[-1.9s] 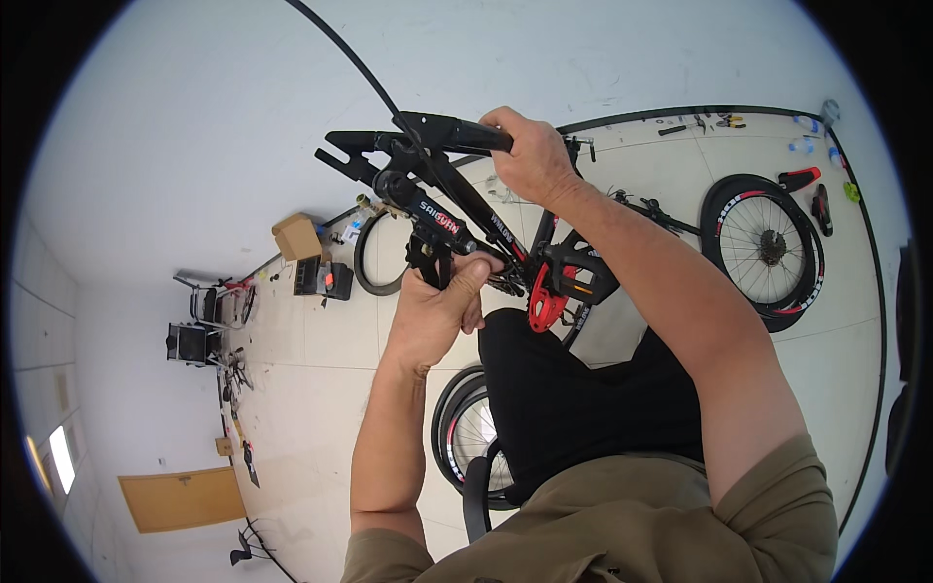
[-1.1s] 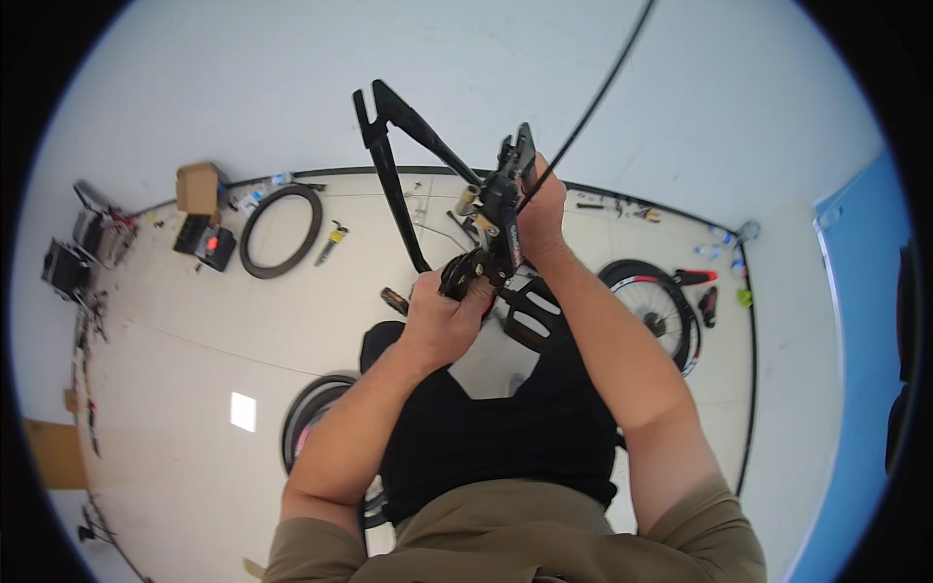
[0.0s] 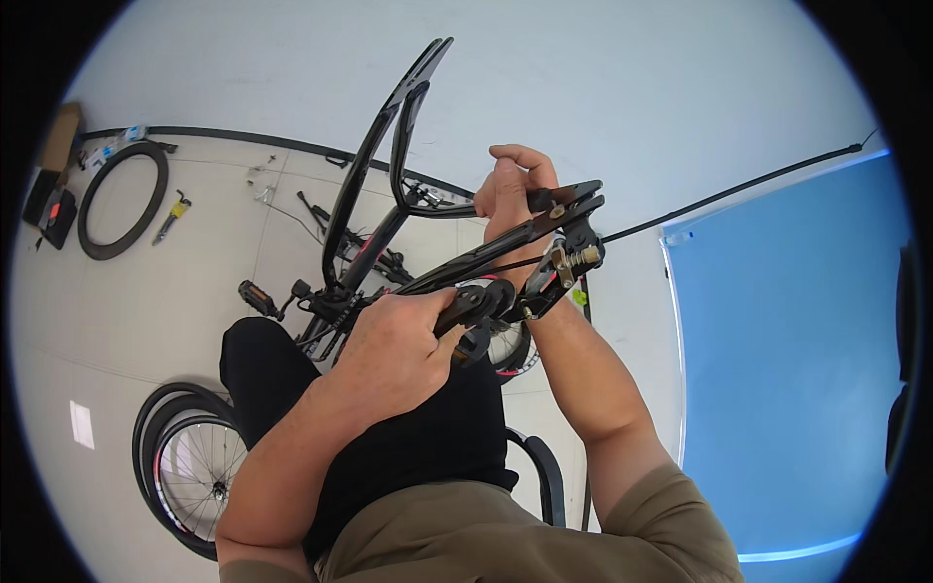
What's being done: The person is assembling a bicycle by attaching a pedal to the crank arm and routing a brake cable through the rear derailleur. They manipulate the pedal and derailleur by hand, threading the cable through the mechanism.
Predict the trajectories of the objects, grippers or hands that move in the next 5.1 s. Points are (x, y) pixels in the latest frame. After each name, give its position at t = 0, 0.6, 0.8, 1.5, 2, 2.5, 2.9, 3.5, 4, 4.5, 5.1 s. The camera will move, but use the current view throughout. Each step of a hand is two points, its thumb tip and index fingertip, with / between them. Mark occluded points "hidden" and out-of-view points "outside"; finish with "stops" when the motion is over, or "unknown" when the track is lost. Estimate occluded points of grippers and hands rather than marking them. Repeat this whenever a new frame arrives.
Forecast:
black and red bicycle frame: (372, 251) (373, 245) (373, 246) (371, 241) (378, 239) (366, 250) (367, 251) (372, 251) (403, 229) (412, 235) (413, 239)
black rear derailleur: (545, 280) (560, 302) (559, 301) (555, 297) (541, 295) (549, 287) (545, 278) (532, 267) (474, 247) (457, 248) (456, 247)
left hand: (468, 319)/(457, 315) (477, 337)/(470, 329) (478, 339)/(472, 331) (477, 337)/(467, 332) (459, 327)/(464, 304) (470, 320)/(470, 283) (481, 329)/(472, 291) (480, 327)/(464, 287) (402, 289)/(426, 259) (385, 309)/(420, 260) (395, 295)/(408, 269)
right hand: (505, 156)/(496, 152) (518, 171)/(510, 168) (517, 171)/(509, 167) (517, 169)/(508, 164) (512, 164)/(501, 162) (510, 159)/(503, 155) (508, 154)/(502, 151) (503, 146)/(493, 144) (460, 155)/(470, 139) (472, 135)/(466, 133) (462, 142)/(470, 137)

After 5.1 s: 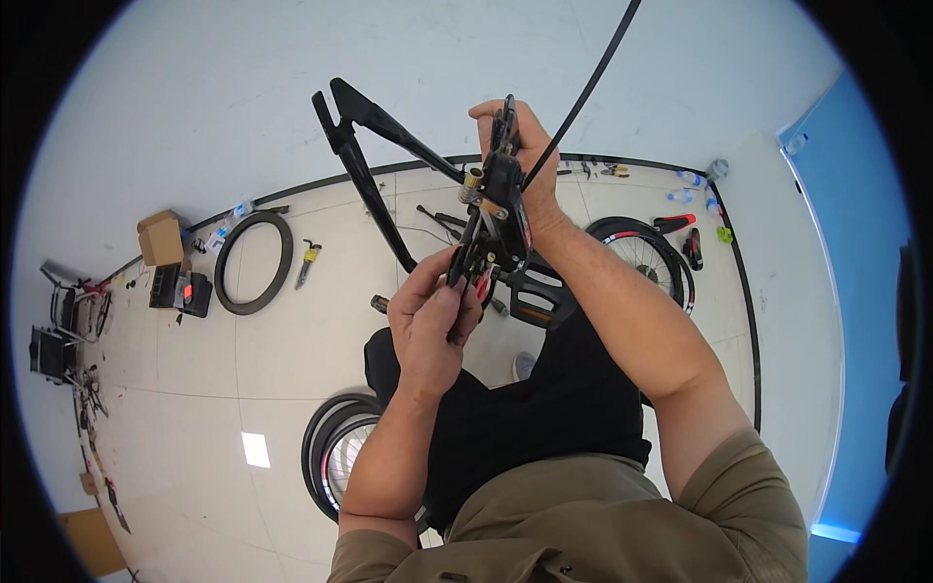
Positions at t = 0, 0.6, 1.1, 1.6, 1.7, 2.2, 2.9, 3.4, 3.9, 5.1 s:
black and red bicycle frame: (469, 226) (468, 227) (459, 237) (447, 249) (449, 249) (445, 252) (448, 251) (448, 252) hidden (447, 252)
black rear derailleur: (499, 222) (497, 219) (544, 205) (583, 212) (592, 214) (590, 215) (590, 216) (592, 215) (594, 214) (585, 213)
left hand: (441, 282)/(470, 254) (430, 283)/(472, 252) (473, 282)/(486, 235) (521, 286)/(515, 238) (518, 296)/(518, 243) (516, 292)/(516, 244) (509, 293)/(517, 241) stops
right hand: (474, 125)/(477, 118) (476, 115)/(473, 115) (501, 111)/(496, 108) (518, 106)/(510, 106) (522, 106)/(517, 107) stops

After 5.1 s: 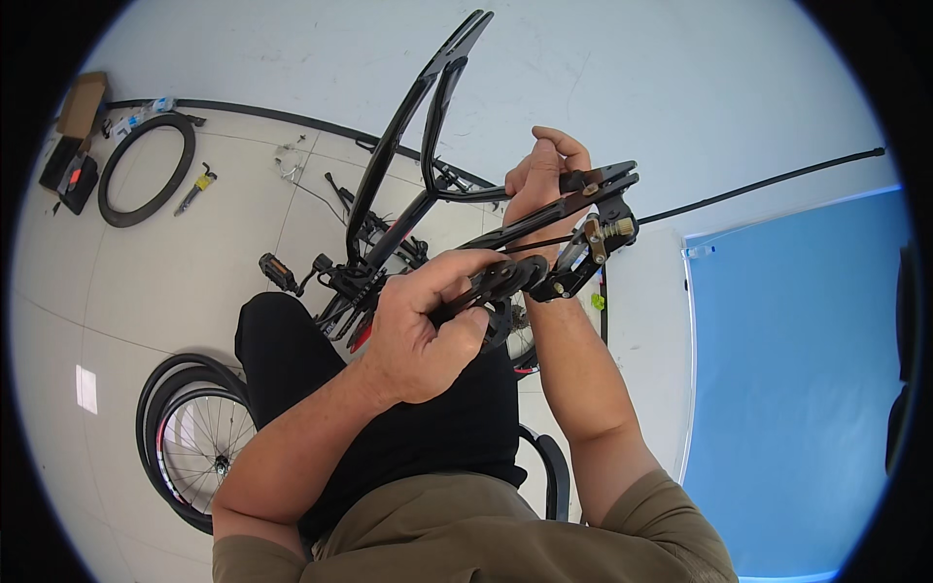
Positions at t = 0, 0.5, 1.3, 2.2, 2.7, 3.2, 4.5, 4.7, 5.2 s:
black and red bicycle frame: (394, 238) (395, 237) (393, 227) (365, 229) (353, 231) (342, 229) (410, 214) stops
black rear derailleur: (571, 261) (573, 259) (528, 244) (416, 189) (397, 189) (397, 189) (383, 48) (404, 19) (404, 19)
left hand: (483, 309)/(499, 261) (486, 310)/(499, 260) (479, 303)/(476, 257) (395, 265)/(388, 226) (366, 296)/(367, 260) (300, 249)/(286, 201) outside outside (425, 71)/(401, 48)
right hand: (549, 136)/(538, 132) (548, 134)/(539, 131) (524, 132)/(516, 132) (454, 129)/(472, 105) (454, 131)/(472, 103) (439, 118)/(463, 92) (456, 340)/(444, 329) (448, 349)/(435, 338) (442, 362)/(427, 352)

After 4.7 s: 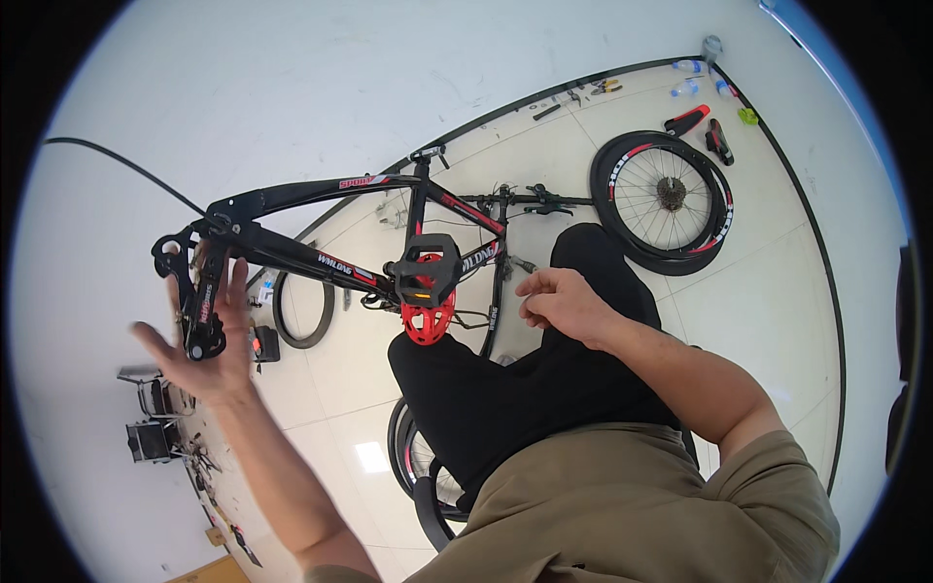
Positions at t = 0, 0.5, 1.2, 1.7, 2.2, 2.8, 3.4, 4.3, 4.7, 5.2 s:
black and red bicycle frame: (415, 222) (407, 225) (409, 225) (411, 219) (401, 223) (398, 222) (384, 236) (383, 238) (379, 242) (382, 233)
left hand: (155, 317)/(184, 246) (267, 206)/(263, 192) (304, 196)/(286, 176) (294, 201)/(290, 191) (288, 199)/(291, 209) (239, 224)/(287, 203) (251, 225)/(307, 203) (301, 195)/(307, 202) (276, 203)/(311, 198) (291, 192)/(319, 190)
right hand: (531, 302)/(520, 296) (527, 319)/(516, 314) (536, 349)/(523, 342) (545, 339)/(531, 333) (545, 335)/(534, 330) (543, 336)/(531, 330) (546, 327)/(536, 320) (553, 321)/(543, 314) (559, 311)/(547, 303) (380, 175)/(362, 139)

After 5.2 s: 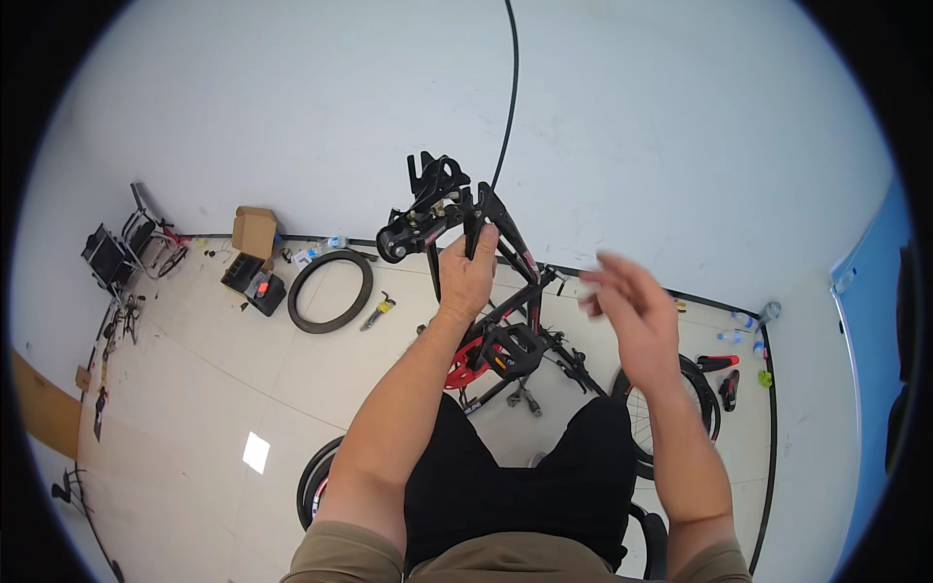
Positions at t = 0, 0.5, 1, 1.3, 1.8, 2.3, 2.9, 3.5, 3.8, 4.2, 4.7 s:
black cable with coiled wire end: (513, 95) (546, 126) (644, 257) (659, 257) (650, 320) (580, 278) (509, 446) (497, 488) (489, 483) (503, 481) (511, 473)
left hand: (493, 228)/(499, 243) (508, 243)/(504, 242) (514, 271)/(486, 226) (495, 261)/(481, 226) (482, 296)/(464, 267) (509, 263)/(504, 225) (498, 385)/(496, 375) (481, 430)/(483, 422) (465, 424)/(465, 421) (484, 419)/(487, 414) (490, 424)/(487, 422)
right hand: (603, 292)/(600, 258) outside (631, 149)/(610, 159) (672, 154)/(647, 160) (668, 246)/(645, 250) (631, 294)/(620, 294) (544, 475)/(546, 456) (527, 511)/(528, 490) (515, 503)/(514, 481) (529, 503)/(527, 475) (537, 497)/(528, 468)

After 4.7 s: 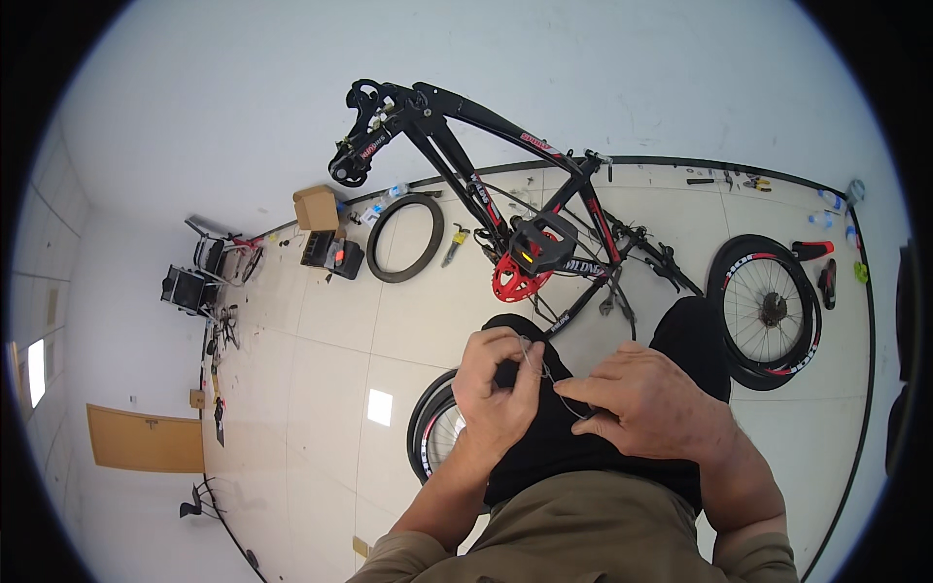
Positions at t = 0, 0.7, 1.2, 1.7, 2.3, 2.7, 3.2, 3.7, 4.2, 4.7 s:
black cable with coiled wire end: (561, 401) (570, 371) (575, 380) (579, 365) (588, 349) (589, 352) (582, 361) (585, 353) (577, 365) (589, 334)
left hand: (532, 345)/(523, 344) (499, 365)/(508, 344) (516, 342)/(530, 326) (523, 334)/(537, 318) (516, 365)/(525, 324) (517, 377)/(528, 326) (521, 376)/(535, 357) (533, 413)/(541, 380) (555, 393)/(551, 379) (556, 348)/(550, 341)
right hand: (587, 429)/(572, 395) (586, 392)/(598, 379) (593, 397)/(597, 376) (597, 392)/(604, 368) (598, 373)/(608, 354) (599, 375)/(607, 360) (588, 381)/(593, 373) (589, 374)/(583, 372) (595, 397)/(589, 380) (598, 381)/(594, 373)

